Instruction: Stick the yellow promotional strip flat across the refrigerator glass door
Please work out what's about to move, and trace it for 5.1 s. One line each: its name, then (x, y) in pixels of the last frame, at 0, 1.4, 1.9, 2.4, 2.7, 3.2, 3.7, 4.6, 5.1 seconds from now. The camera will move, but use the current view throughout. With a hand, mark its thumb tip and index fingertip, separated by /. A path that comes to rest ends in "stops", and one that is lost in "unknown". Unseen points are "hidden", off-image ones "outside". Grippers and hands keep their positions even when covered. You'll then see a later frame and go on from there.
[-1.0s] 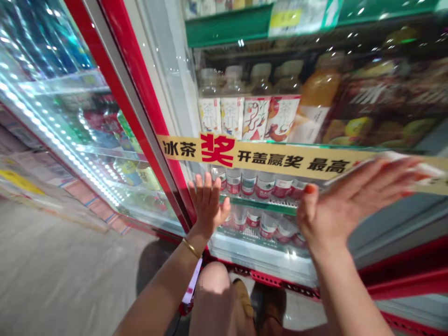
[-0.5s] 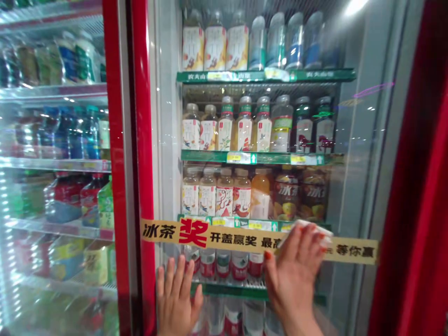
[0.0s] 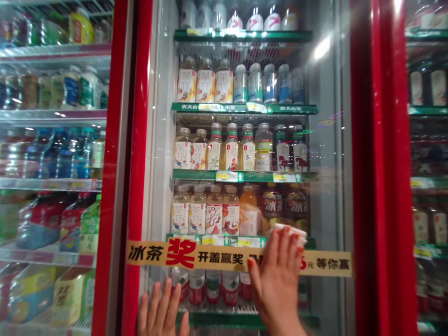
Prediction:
white folded tissue: (289, 235) (346, 241) (344, 214) (321, 215) (298, 209) (286, 242) (273, 261) (340, 229) (255, 328)
left hand: (183, 308)/(178, 289) (221, 252)/(221, 226) (223, 251)/(222, 225) (222, 252)/(221, 225) (222, 253)/(222, 227) (222, 253)/(222, 227) (222, 253)/(222, 227) (224, 254)/(223, 228) (214, 268)/(217, 243)
right hand: (251, 259)/(277, 236) (303, 264)/(332, 237) (297, 236)/(333, 211) (291, 240)/(312, 209) (270, 244)/(292, 209) (261, 281)/(275, 242) (246, 303)/(255, 261) (301, 245)/(332, 222) outside

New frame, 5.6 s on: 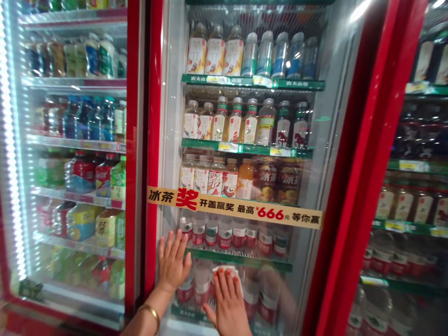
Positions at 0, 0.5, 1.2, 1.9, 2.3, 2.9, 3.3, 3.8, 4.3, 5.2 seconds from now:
white folded tissue: (227, 277) (255, 254) (227, 265) (276, 250) (215, 253) (188, 228) (189, 228) (191, 250) (177, 232) (185, 225)
left hand: (187, 252)/(188, 237) (187, 252)/(187, 237) (187, 252)/(187, 238) (187, 253)/(187, 238) (187, 254)/(186, 238) (179, 258)/(181, 240) (200, 239)/(195, 220) (208, 257)/(200, 232) (199, 236)/(182, 214) (209, 234)/(193, 206)
right hand: (210, 299)/(212, 272) (225, 268)/(245, 249) (208, 285)/(223, 260) (246, 262)/(270, 247) (190, 281)/(198, 250) (166, 261)/(175, 226) (214, 254)/(213, 223) (278, 248)/(281, 229) (272, 249)/(280, 229) (273, 247)/(281, 229)

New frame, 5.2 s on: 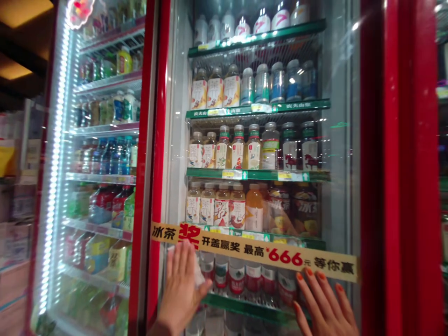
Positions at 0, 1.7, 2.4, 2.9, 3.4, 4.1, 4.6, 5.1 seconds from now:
white folded tissue: (187, 265) (233, 272) (205, 278) (201, 293) (204, 311) (207, 243) (219, 244) (243, 254)
left hand: (214, 277)/(196, 242) (258, 303)/(248, 257) (225, 283)/(214, 253) (220, 293)/(205, 271) (222, 309)/(208, 280) (228, 250)/(201, 229) (242, 257)/(218, 226) (268, 275)/(248, 234)
right hand: (293, 304)/(301, 281) (290, 294)/(302, 277) (294, 311)/(308, 292) stops

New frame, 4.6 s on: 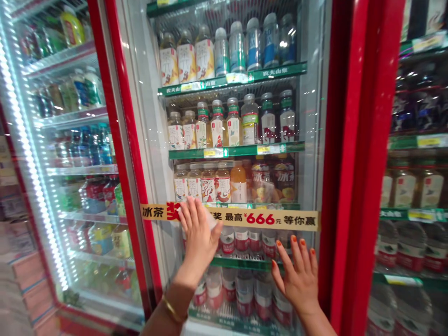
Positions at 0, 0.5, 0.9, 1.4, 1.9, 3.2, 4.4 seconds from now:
white folded tissue: (201, 217) (223, 223) (218, 241) (212, 257) (205, 256) (180, 229) (217, 237)
left hand: (223, 225)/(199, 202) (245, 236)/(226, 206) (235, 249)/(229, 225) (228, 267)/(224, 246) (225, 266)/(212, 242) (201, 230)/(175, 217) (239, 240)/(215, 217)

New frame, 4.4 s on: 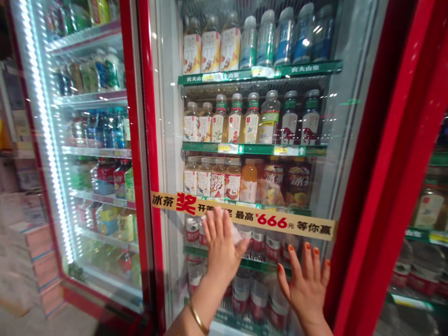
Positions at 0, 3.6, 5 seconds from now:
white folded tissue: (225, 231) (279, 246) (265, 227)
right hand: (278, 262)/(292, 248) (254, 268)/(261, 234) (241, 261)/(248, 219)

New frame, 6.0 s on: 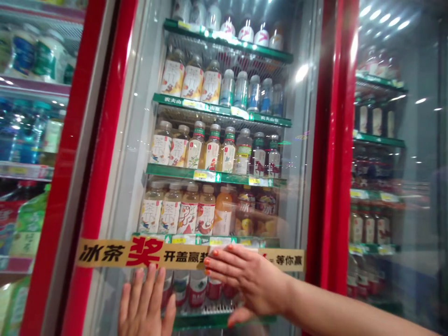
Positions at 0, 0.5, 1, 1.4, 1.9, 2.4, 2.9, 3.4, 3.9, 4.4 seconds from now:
white folded tissue: (227, 260) (214, 240) (172, 188) (153, 186) (159, 131) (252, 180) (283, 209) (299, 227) (296, 246) (285, 268)
left hand: (170, 292)/(164, 272) (161, 280)/(159, 260) (159, 239)/(133, 218) (159, 239)/(128, 220) (157, 239)/(132, 218) (160, 240)/(148, 216) stops
right hand: (227, 304)/(211, 245) (210, 286)/(187, 237) (164, 219)/(149, 192) (149, 203)/(130, 181) (128, 161)/(130, 127) (237, 215)/(238, 181) (257, 245)/(271, 212) (265, 256)/(283, 230) (264, 269)/(281, 245) (249, 288)/(274, 265)

